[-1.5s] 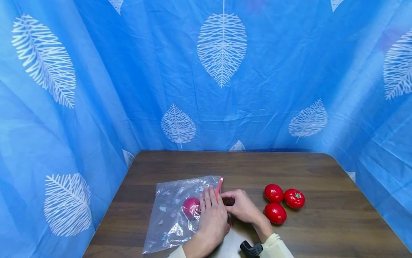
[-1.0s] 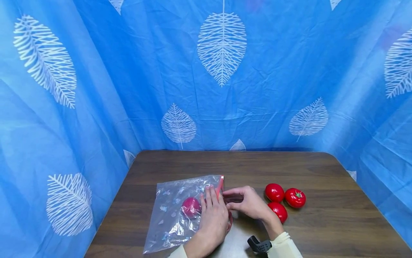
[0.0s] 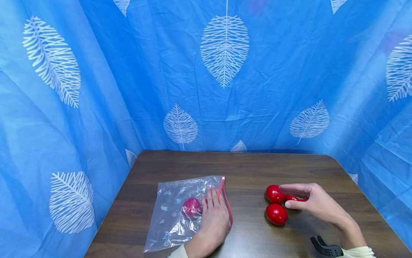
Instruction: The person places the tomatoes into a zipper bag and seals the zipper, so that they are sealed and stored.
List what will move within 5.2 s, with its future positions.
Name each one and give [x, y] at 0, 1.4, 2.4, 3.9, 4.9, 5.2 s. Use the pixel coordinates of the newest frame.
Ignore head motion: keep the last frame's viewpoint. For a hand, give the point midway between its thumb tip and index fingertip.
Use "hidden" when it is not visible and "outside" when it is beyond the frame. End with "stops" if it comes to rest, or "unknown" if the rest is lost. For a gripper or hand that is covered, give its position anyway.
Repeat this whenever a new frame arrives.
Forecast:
red tomato with green stem: [295, 199] [295, 199] [296, 197] [300, 199] [265, 194] [254, 191]
right hand: [285, 196] [318, 198] [304, 199] [308, 200] [272, 195] [260, 191]

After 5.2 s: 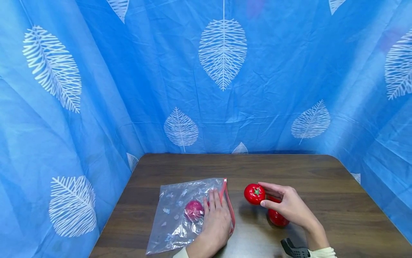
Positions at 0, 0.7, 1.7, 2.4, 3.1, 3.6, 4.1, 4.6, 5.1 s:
red tomato with green stem: [254, 193] [236, 197] [227, 198] [222, 197] [214, 198] [210, 199] stops
right hand: [261, 194] [240, 197] [231, 198] [226, 197] [224, 197] [224, 199] [245, 197] [280, 200] [301, 208]

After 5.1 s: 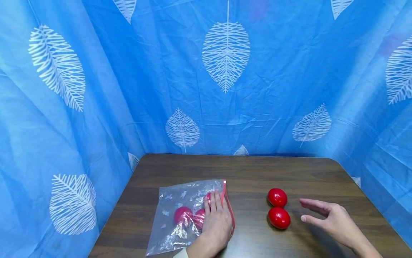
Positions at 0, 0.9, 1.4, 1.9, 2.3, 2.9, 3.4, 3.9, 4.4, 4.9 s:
red tomato: [279, 218] [278, 217] [279, 218] [280, 218] [277, 214] [260, 208] [244, 203] [234, 203] [231, 206] [222, 207]
right hand: [302, 210] [285, 216] [285, 218] [287, 218] [284, 214] [267, 208] [249, 202] [237, 202] [234, 204] [224, 209]

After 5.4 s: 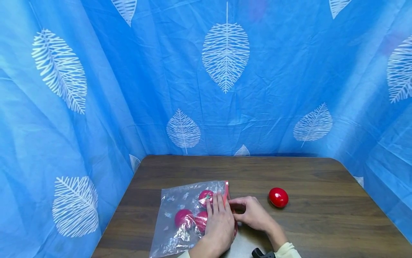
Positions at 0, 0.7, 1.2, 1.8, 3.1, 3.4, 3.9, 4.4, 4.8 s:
right hand: [229, 210] [224, 211] [227, 209] [255, 201] [304, 201] [302, 200] [292, 198] [282, 196] [281, 195]

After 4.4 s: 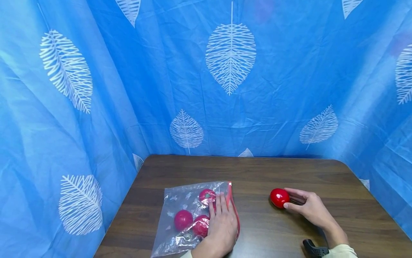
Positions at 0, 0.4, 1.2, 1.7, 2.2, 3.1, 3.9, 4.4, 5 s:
red tomato: [279, 198] [278, 197] [258, 205] [240, 210] [232, 207] [223, 209] [212, 207] [211, 207] [215, 208]
right hand: [286, 199] [284, 198] [264, 204] [245, 209] [236, 208] [230, 207] [226, 207] [224, 207] [231, 206]

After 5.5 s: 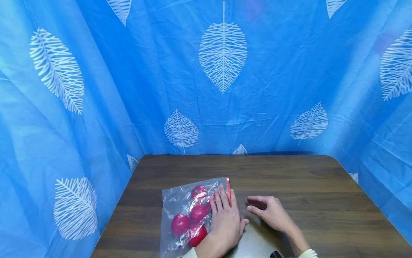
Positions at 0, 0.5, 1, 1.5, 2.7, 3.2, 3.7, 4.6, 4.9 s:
clear zipper bag with red seal: [196, 219] [200, 218] [200, 218] [201, 218] [215, 219] [226, 214] [232, 206] [228, 207] [229, 209]
red tomato: [180, 225] [180, 225] [180, 225] [180, 225] [198, 236] [215, 240] [225, 237] stops
red tomato: [196, 235] [196, 235] [196, 235] [196, 235] [224, 240] [242, 233] [248, 226] [243, 225] [246, 221]
red tomato with green stem: [199, 194] [199, 194] [199, 194] [199, 194] [195, 206] [195, 222] [206, 222] stops
red tomato: [199, 214] [199, 214] [199, 214] [199, 214] [210, 218] [220, 215] [227, 213] stops
red tomato: [212, 203] [212, 203] [212, 203] [212, 203] [221, 202] [230, 198] [240, 200] [246, 206] [244, 206]
left hand: [242, 206] [228, 187] [213, 169] [218, 175] [210, 183] [209, 175] [211, 170] [219, 166] [221, 168]
right hand: [248, 204] [261, 218] [248, 242] [236, 242] [260, 224] [274, 204] [285, 192] [246, 167] [224, 164]

